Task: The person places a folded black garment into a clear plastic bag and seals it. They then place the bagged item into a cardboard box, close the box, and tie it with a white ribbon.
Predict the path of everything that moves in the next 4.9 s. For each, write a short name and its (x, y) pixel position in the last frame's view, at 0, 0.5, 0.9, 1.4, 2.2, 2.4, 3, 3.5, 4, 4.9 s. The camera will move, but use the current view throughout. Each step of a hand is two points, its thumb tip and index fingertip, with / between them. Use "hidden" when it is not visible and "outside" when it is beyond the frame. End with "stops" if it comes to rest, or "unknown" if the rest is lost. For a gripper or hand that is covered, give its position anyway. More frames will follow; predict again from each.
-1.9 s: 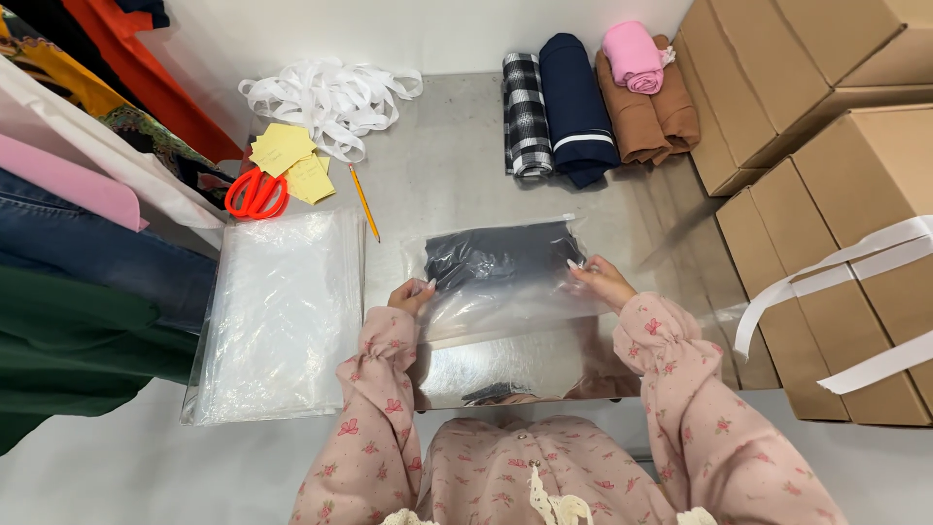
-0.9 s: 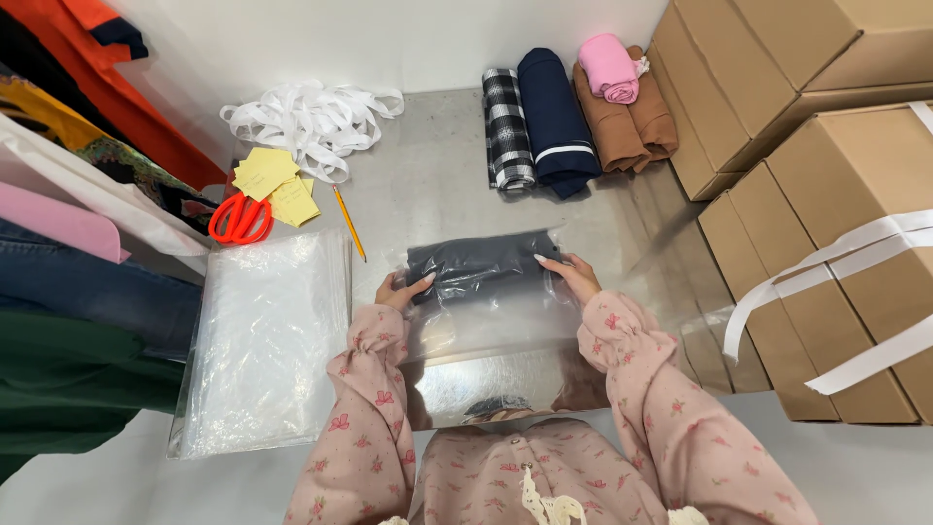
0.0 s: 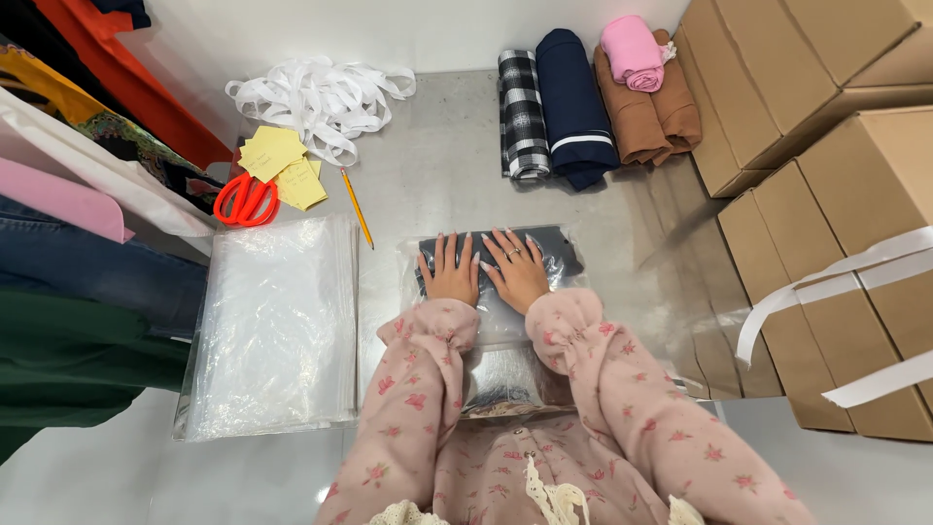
left hand: (474, 256)/(469, 235) (475, 266)/(469, 241) (475, 268)/(470, 241) (477, 273)/(472, 246) (478, 276)/(472, 249) (478, 277)/(471, 250) (478, 278)/(472, 251) (478, 280)/(471, 253) (479, 279)/(472, 253) (465, 297)/(437, 262)
right hand: (486, 265)/(483, 239) (484, 272)/(481, 242) (483, 273)/(481, 242) (484, 278)/(481, 247) (484, 282)/(482, 250) (484, 282)/(482, 250) (484, 284)/(482, 252) (484, 285)/(483, 253) (484, 285)/(483, 254) (555, 287)/(577, 257)

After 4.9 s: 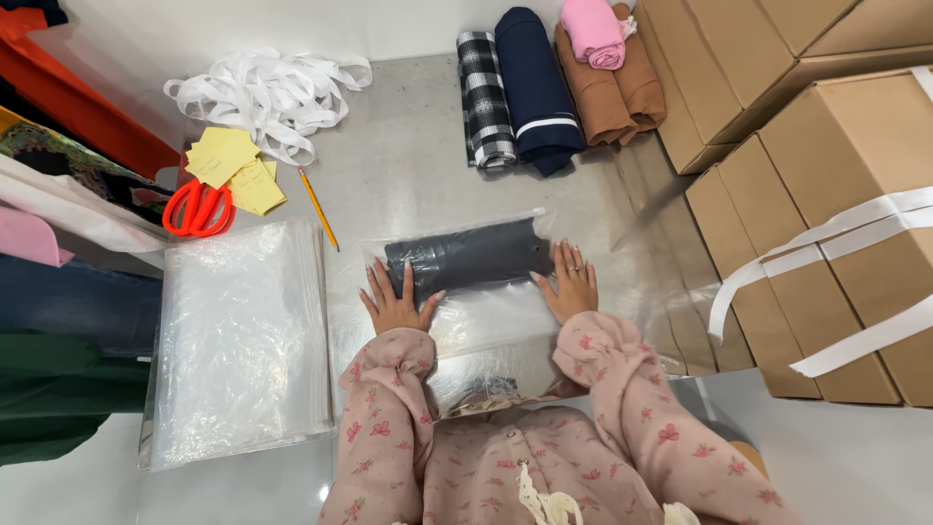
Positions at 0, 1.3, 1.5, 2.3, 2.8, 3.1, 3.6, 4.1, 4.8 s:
left hand: (443, 294)/(410, 260) (376, 289)/(364, 274) (376, 288)/(364, 274) (376, 290)/(365, 275) (375, 290)/(365, 275) (377, 291)/(366, 276) (361, 280)/(352, 275) (372, 247)/(366, 252) (356, 249)/(361, 261)
right hand: (534, 276)/(554, 244) (546, 269)/(548, 249) (546, 269)/(548, 249) (547, 270)/(548, 250) (546, 270)/(548, 251) (547, 271)/(548, 250) (546, 269)/(547, 251) (553, 260)/(547, 262) (554, 258)/(555, 265)

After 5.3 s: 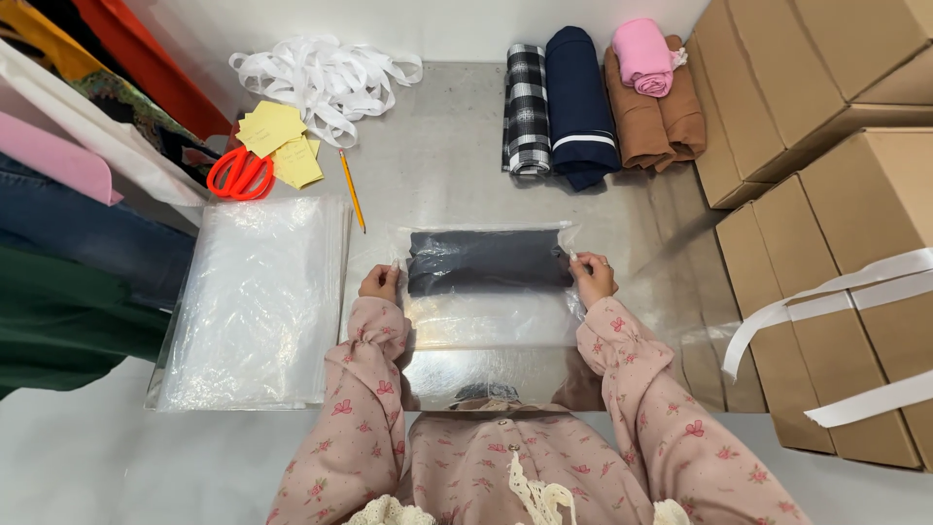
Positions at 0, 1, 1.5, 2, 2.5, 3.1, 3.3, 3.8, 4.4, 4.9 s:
clear plastic bag with black garment: (487, 279) (485, 276) (481, 272) (480, 269) (487, 264) (439, 256) (357, 275) (281, 290) (275, 284) (280, 279)
left hand: (396, 262)/(400, 269) (394, 262)/(396, 274) (391, 263)/(393, 274) (395, 253)/(393, 263) (424, 228)/(395, 261) (377, 244)/(359, 243) (280, 260)/(274, 264) (200, 282)/(197, 277) (230, 240)/(209, 221) (235, 252)/(224, 226)
right hand: (571, 255)/(573, 262) (565, 243)/(570, 243) (565, 235)/(562, 241) (557, 241)/(563, 244) (557, 229)/(563, 248) (486, 209)/(494, 205) (386, 241)/(402, 228) (285, 263)/(312, 252) (251, 238)/(246, 211) (256, 242)/(263, 224)

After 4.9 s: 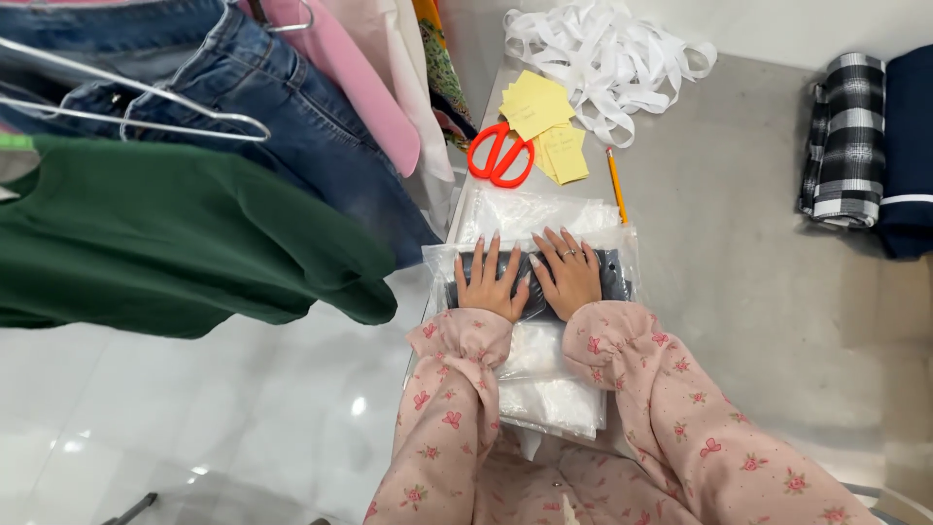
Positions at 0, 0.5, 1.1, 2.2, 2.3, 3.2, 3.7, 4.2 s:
left hand: (525, 276)/(519, 245) (522, 281)/(517, 254) (531, 287)/(521, 252) (634, 294)/(628, 268) (690, 295)/(684, 271) outside outside outside
right hand: (532, 262)/(534, 239) (530, 265)/(530, 242) (634, 280)/(646, 261) (740, 321)/(739, 302) (812, 341)/(810, 321) outside outside outside

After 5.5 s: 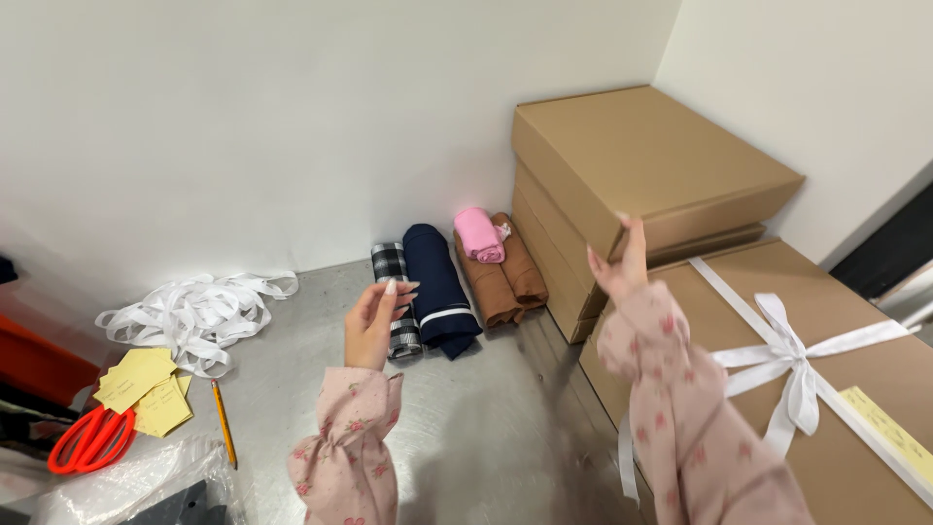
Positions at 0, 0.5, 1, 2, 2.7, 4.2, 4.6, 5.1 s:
brown cardboard box with hinged lid: (649, 163) (469, 163) (417, 378) (438, 403) (446, 436) (412, 382) stops
left hand: (393, 284)/(405, 286) (250, 363)/(270, 347) outside/(267, 506) outside outside (258, 398)/(273, 396) (219, 459)/(233, 456) outside
right hand: (620, 212)/(611, 226) (596, 310)/(573, 288) (574, 420)/(553, 425) (574, 473)/(563, 481) (596, 510)/(585, 511) (559, 328)/(549, 328) (445, 369)/(446, 363) (252, 465)/(275, 488)

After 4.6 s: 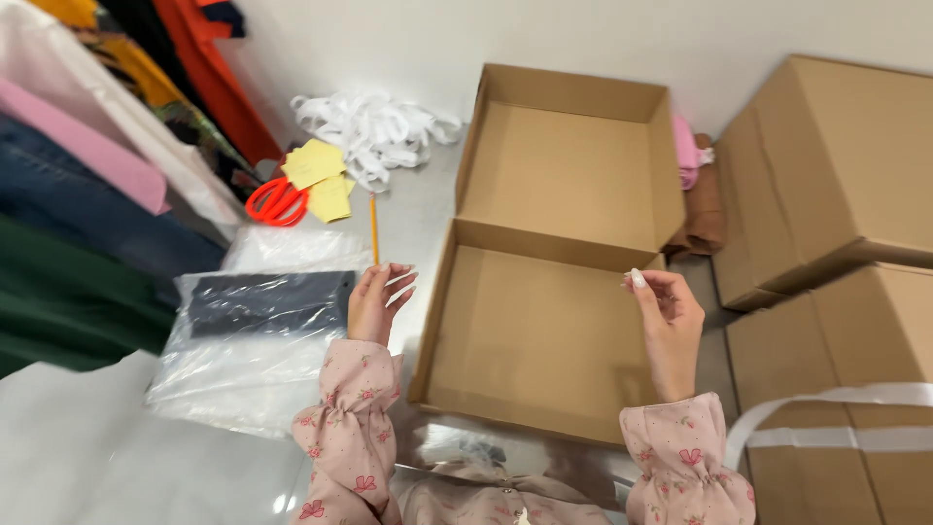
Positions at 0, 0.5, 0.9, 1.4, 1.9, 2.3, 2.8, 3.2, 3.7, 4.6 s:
clear plastic bag with black garment: (270, 318) (270, 318) (285, 325) (312, 331) (300, 328) (403, 314) (559, 337) (550, 309) (548, 310) (556, 324)
left hand: (388, 267)/(398, 270) (239, 286)/(242, 309) (196, 309)/(187, 316) (218, 323)/(204, 338) (218, 320)/(214, 320) (296, 285)/(296, 283) (466, 288)/(464, 291) (464, 275)/(467, 281) (471, 287)/(470, 276) (547, 349)/(540, 306)
right hand: (636, 279)/(636, 274) (413, 284)/(427, 311) (355, 306)/(380, 297) (385, 306)/(398, 316) (373, 301)/(374, 307) (505, 312)/(502, 317) (656, 351)/(661, 356) (638, 309)/(644, 306) (628, 323)/(634, 308) (542, 357)/(554, 312)

